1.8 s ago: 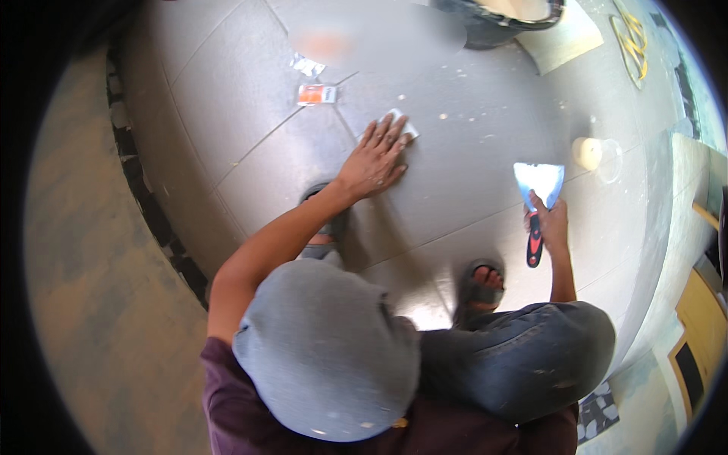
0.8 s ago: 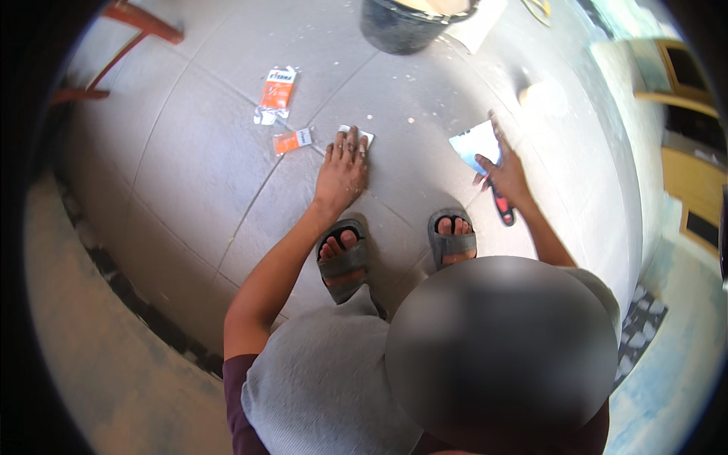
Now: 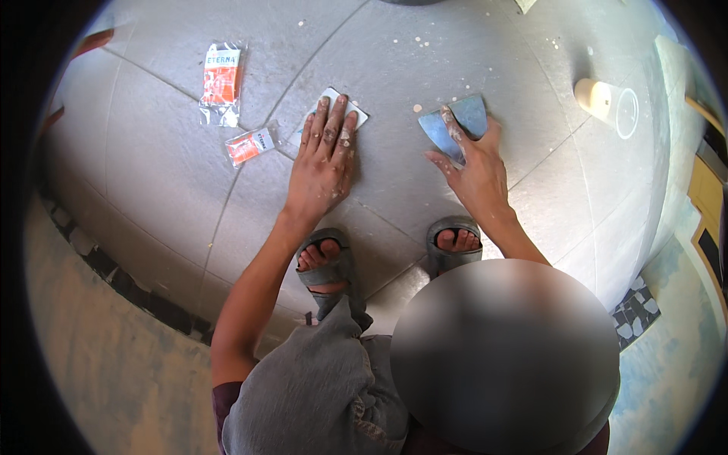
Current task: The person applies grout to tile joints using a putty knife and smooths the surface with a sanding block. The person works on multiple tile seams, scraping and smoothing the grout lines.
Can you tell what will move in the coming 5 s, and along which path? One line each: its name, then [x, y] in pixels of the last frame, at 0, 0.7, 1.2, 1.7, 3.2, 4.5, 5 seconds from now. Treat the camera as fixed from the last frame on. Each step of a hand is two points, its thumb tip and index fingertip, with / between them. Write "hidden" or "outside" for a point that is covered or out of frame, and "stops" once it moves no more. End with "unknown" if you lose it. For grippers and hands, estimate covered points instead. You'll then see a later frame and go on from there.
putty knife with red and black handle: [458, 134] [455, 125] [456, 128] [459, 129] [443, 133] [449, 116] [446, 119]
flat rectangular scraper blade: [334, 117] [342, 114] [343, 126] [344, 121] [332, 128] [337, 97] [340, 102]
left hand: [342, 151]/[355, 110] [352, 151]/[360, 109] [359, 162]/[364, 117] [363, 163]/[363, 117] [357, 156]/[355, 115] [357, 135]/[359, 100] [361, 135]/[363, 98]
right hand: [440, 150]/[444, 112] [443, 150]/[433, 120] [446, 153]/[435, 123] [448, 156]/[438, 125] [439, 163]/[420, 130] [450, 154]/[428, 122] [450, 151]/[429, 121]

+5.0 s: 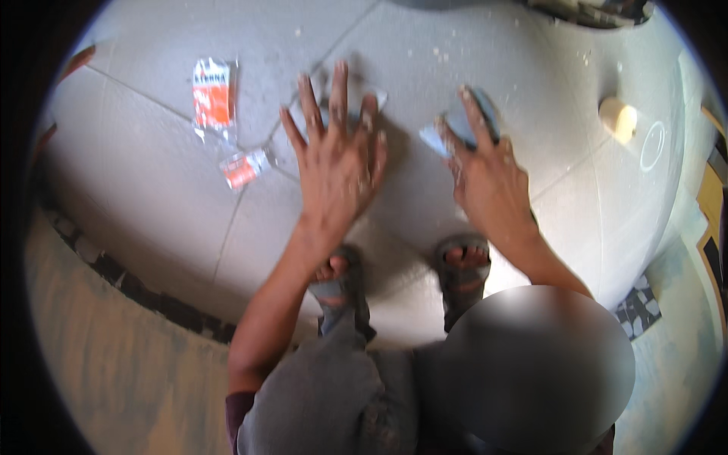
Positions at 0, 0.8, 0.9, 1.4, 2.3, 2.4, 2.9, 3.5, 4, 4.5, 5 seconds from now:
putty knife with red and black handle: [466, 130] [479, 120] [478, 119] [474, 114] [472, 109] [475, 130] [479, 108] [476, 112] [477, 118] [475, 126] [481, 112]
flat rectangular scraper blade: [348, 108] [349, 99] [345, 101] [352, 112] [358, 104] [348, 122] [342, 89] [344, 92] [341, 112] [345, 108] [347, 108]
left hand: [372, 145]/[374, 104] [374, 139]/[374, 100] [374, 139]/[373, 102] [379, 150]/[381, 109] [373, 155]/[380, 114] [365, 160]/[373, 118] [364, 137]/[373, 92] [361, 151]/[371, 110] [368, 150]/[375, 108] stops
right hand: [468, 165]/[448, 131] [471, 153]/[458, 116] [473, 153]/[461, 117] [474, 154]/[458, 115] [470, 148]/[451, 112] [475, 166]/[457, 132] [481, 158]/[461, 121] [478, 166]/[456, 132] [473, 156]/[456, 120] [468, 162]/[454, 126] [471, 157]/[458, 120]

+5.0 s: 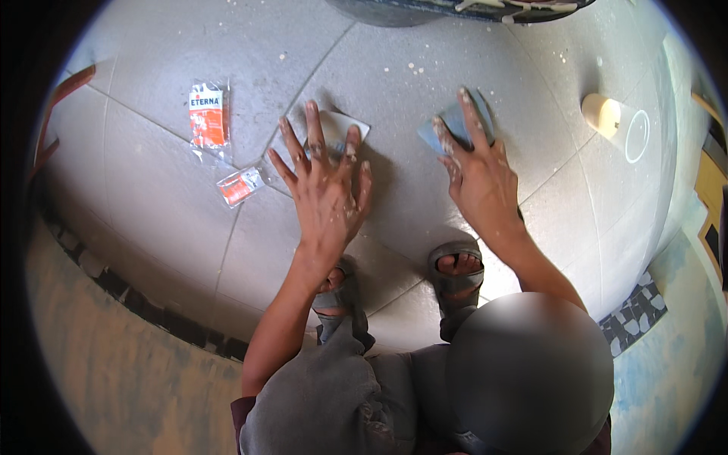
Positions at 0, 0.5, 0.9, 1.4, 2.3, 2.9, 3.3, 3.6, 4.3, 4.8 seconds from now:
putty knife with red and black handle: [460, 130] [465, 123] [467, 144] [489, 137] [480, 147] [490, 147] [493, 108] [489, 118] [482, 130] [496, 100]
flat rectangular scraper blade: [334, 134] [343, 125] [340, 126] [344, 129] [406, 124] [423, 134] [426, 97] [421, 102] [399, 91] [390, 63]
left hand: [355, 174]/[359, 136] [365, 171]/[366, 133] [360, 157]/[362, 124] [371, 158]/[366, 128] [419, 164]/[433, 128] [432, 168]/[452, 135] [435, 150]/[454, 118] [427, 146]/[447, 113] [430, 136]/[421, 87] [426, 119]/[419, 59]
right hand: [453, 173]/[438, 140] [453, 169]/[440, 133] [456, 175]/[443, 143] [473, 160]/[466, 125] [461, 170]/[459, 140] [473, 158]/[473, 131] [475, 138]/[477, 111] [473, 138]/[470, 108] [466, 157]/[461, 123] [476, 130]/[474, 98]

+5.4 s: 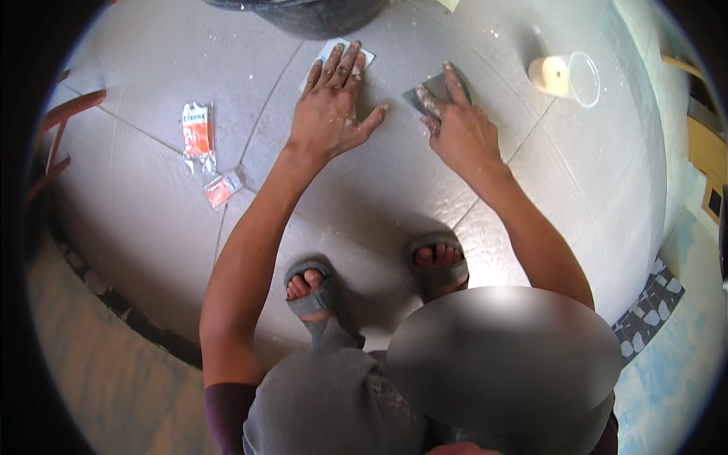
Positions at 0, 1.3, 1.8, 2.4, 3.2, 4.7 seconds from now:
putty knife with red and black handle: [440, 98] [451, 104] [452, 108] [451, 105] [445, 120] [464, 87]
flat rectangular scraper blade: [340, 65] [349, 81] [351, 85] [358, 91] [350, 91] [362, 106]
left hand: [380, 114]/[364, 61] [386, 127]/[374, 73] [386, 125]/[369, 74] [388, 133]/[379, 83] [386, 130]/[379, 85] [387, 145]/[390, 105]
right hand: [428, 142]/[420, 112] [443, 134]/[434, 109] [443, 135]/[434, 112] [440, 132]/[432, 106] [436, 138]/[428, 116] [459, 112]/[451, 90]

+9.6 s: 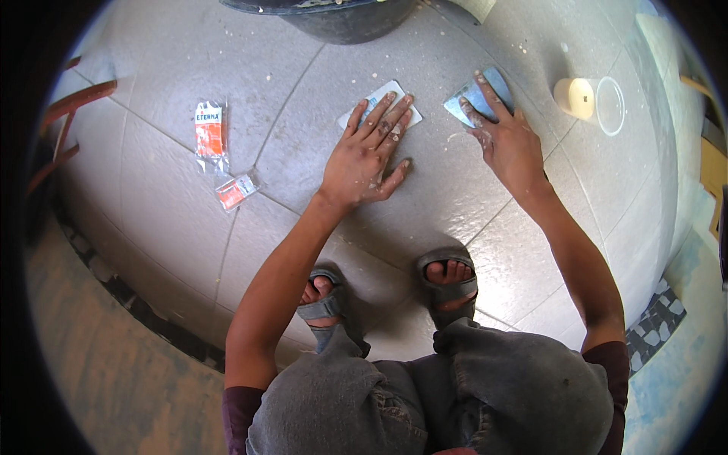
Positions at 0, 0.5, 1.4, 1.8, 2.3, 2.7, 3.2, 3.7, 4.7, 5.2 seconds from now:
putty knife with red and black handle: [482, 102] [496, 90] [497, 97] [505, 92] [500, 97] [492, 100] stops
right hand: [483, 125]/[469, 101] [480, 125]/[465, 101] [485, 123]/[474, 101] [493, 126]/[479, 98] [492, 126]/[476, 100] [489, 131]/[474, 105] [490, 129]/[477, 104] [490, 127]/[480, 103] [487, 127]/[484, 103] [489, 123]/[494, 94]

